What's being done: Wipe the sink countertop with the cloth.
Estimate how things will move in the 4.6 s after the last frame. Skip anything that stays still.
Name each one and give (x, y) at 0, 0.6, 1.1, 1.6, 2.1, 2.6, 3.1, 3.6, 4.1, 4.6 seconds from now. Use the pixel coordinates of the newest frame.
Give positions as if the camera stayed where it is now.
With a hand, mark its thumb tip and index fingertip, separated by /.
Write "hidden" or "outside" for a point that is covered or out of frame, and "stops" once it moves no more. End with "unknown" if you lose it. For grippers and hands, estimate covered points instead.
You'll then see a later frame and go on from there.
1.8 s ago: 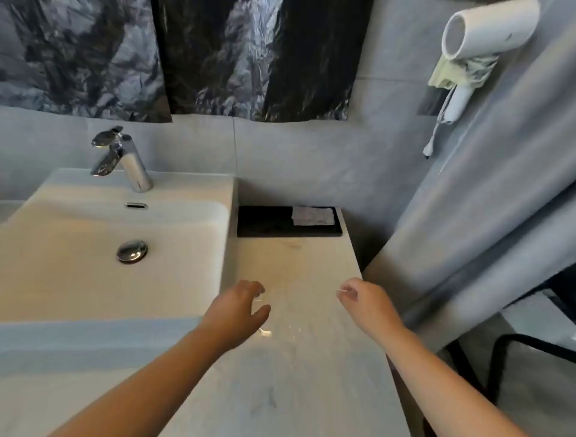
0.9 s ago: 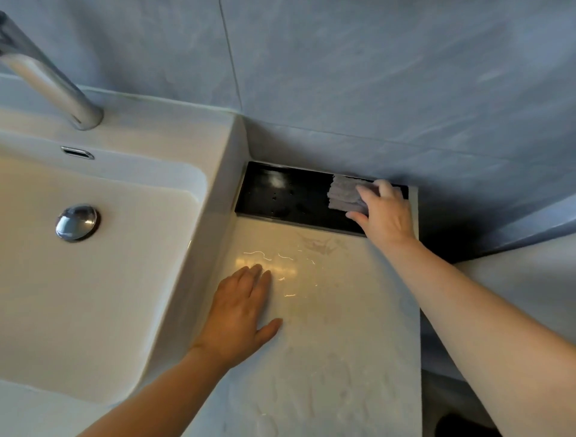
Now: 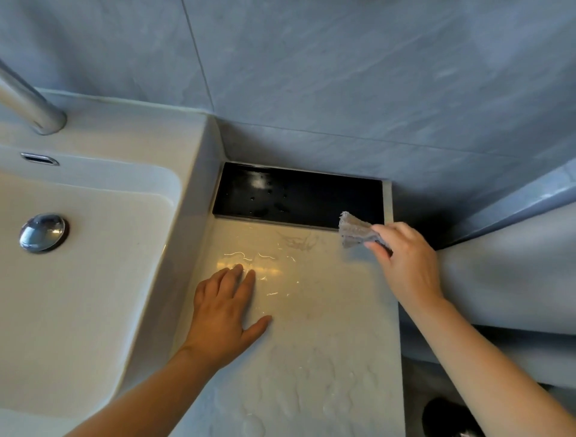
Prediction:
small gray cloth: (358, 232) (350, 265) (339, 243) (306, 233) (293, 305) (279, 233) (262, 302) (252, 227) (241, 278) (238, 267)
left hand: (270, 314)/(251, 273) (272, 315)/(251, 274) (258, 324)/(237, 287) (237, 341)/(211, 303) (238, 350)/(213, 300) (242, 354)/(211, 297) (234, 374)/(213, 327) (228, 381)/(207, 336) (229, 383)/(207, 337) (209, 414)/(190, 373)
right hand: (369, 243)/(373, 226) (356, 273)/(361, 258) (347, 249)/(348, 238) (318, 238)/(320, 227) (309, 305)/(307, 300) (293, 236)/(295, 221) (283, 306)/(283, 290) (268, 227)/(267, 217) (264, 278)/(263, 268) (262, 267)/(260, 256)

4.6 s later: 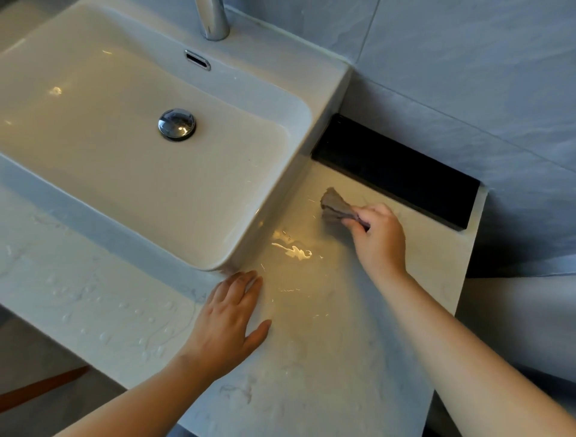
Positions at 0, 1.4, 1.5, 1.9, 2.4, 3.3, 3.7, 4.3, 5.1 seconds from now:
small gray cloth: (337, 206) (315, 167) (314, 166) (297, 187) (270, 234) (308, 221) (290, 277) (353, 245) (320, 325)
left hand: (270, 317)/(255, 283) (261, 323)/(255, 287) (261, 323)/(254, 286) (260, 323)/(254, 286) (244, 330)/(234, 294) (231, 343)/(222, 297) (228, 344)/(220, 297) (240, 361)/(237, 309) (262, 370)/(248, 319)
right hand: (348, 218)/(347, 209) (321, 174)/(325, 163) (317, 176)/(322, 167) (303, 197)/(305, 183) (280, 247)/(279, 233) (315, 229)/(317, 216) (300, 291)/(299, 279) (361, 257)/(363, 244) (330, 339)/(328, 326)

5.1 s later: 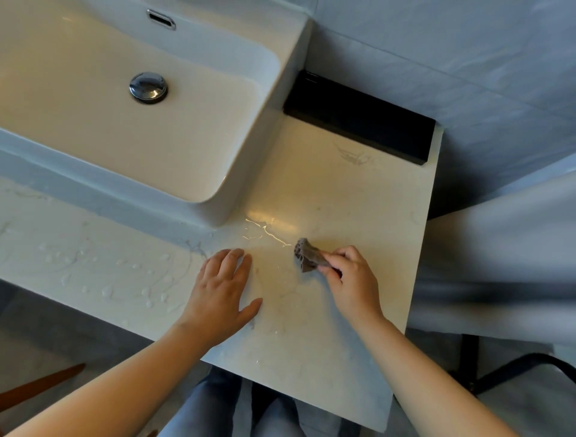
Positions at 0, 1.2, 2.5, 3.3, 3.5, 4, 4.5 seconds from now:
small gray cloth: (310, 256) (347, 274) (384, 307) (329, 296) (325, 300) (329, 229) (279, 296)
left hand: (262, 298)/(244, 262) (291, 328)/(274, 288) (299, 332)/(279, 282) (253, 323)/(234, 276) (236, 325)/(218, 275) (232, 325)/(219, 275) (228, 322)/(219, 275)
right hand: (320, 266)/(317, 256) (358, 283)/(353, 275) (386, 311)/(381, 306) (336, 312)/(338, 299) (335, 314)/(332, 303) (335, 241)/(338, 232) (286, 310)/(288, 297)

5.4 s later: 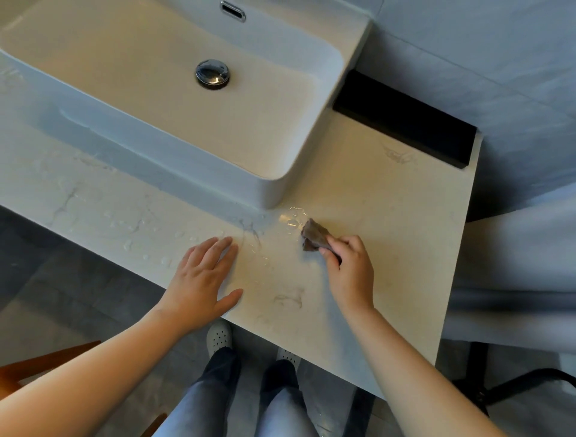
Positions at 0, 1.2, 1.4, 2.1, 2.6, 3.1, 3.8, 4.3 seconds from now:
small gray cloth: (317, 236) (281, 242) (281, 248) (276, 223) (280, 262) (399, 290) (375, 349) (402, 355)
left hand: (242, 290)/(230, 251) (241, 291)/(232, 251) (240, 289)/(233, 248) (219, 296)/(216, 255) (207, 307)/(204, 264) (272, 343)/(268, 300) (310, 377)/(293, 323) (315, 385)/(297, 323)
right hand: (323, 250)/(326, 239) (290, 252)/(289, 240) (292, 255)/(285, 245) (282, 235)/(284, 224) (285, 264)/(278, 251) (404, 295)/(403, 281) (382, 367)/(383, 353) (411, 351)/(403, 337)

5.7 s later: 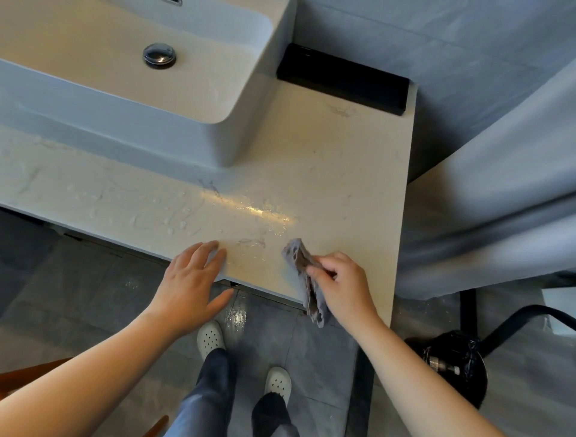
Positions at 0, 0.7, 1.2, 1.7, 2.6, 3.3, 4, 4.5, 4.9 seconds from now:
small gray cloth: (306, 273) (305, 194) (263, 262) (272, 272) (245, 215) (255, 202) (264, 168) (252, 166) (192, 237)
left hand: (234, 290)/(221, 258) (227, 293)/(222, 258) (222, 283)/(222, 248) (213, 298)/(219, 256) (185, 256)/(176, 225) (178, 266)/(174, 241) (176, 233)/(178, 216) (154, 245)/(156, 228) (132, 272)/(128, 250)
right hand: (309, 267)/(304, 268) (308, 205)/(313, 193) (264, 280)/(272, 255) (279, 281)/(271, 264) (258, 230)/(259, 214) (260, 202)/(257, 189) (265, 192)/(268, 174) (244, 188)/(249, 175) (198, 252)/(190, 242)

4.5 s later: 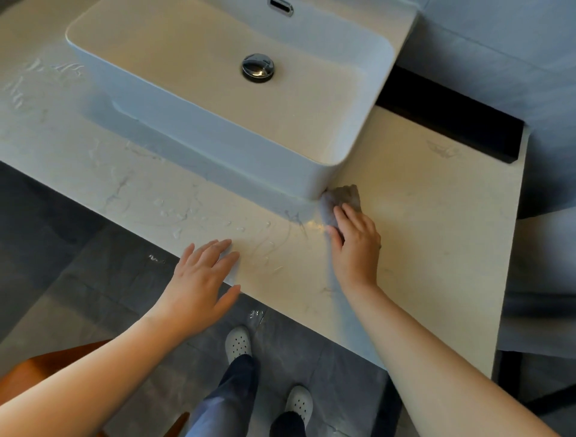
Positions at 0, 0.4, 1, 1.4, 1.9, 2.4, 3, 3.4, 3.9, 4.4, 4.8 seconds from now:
small gray cloth: (343, 204) (276, 278) (376, 255) (335, 232) (268, 248) (281, 202) (218, 263) (250, 222) (246, 190) (221, 210) (179, 249)
left hand: (241, 285)/(237, 259) (216, 313)/(207, 280) (221, 317)/(210, 276) (200, 286)/(200, 243) (179, 285)/(193, 243) (182, 291)/(192, 245) (154, 263)/(150, 217) (146, 265)/(150, 218) (154, 258)/(154, 221) (150, 257)/(154, 225) (128, 230)/(132, 194)
right hand: (332, 227)/(337, 212) (282, 297)/(273, 283) (385, 270)/(385, 253) (331, 248)/(337, 235) (276, 264)/(280, 246) (282, 219)/(282, 205) (226, 280)/(222, 266) (256, 226)/(260, 210) (256, 201)/(258, 190) (232, 221)/(232, 209) (193, 259)/(188, 247)

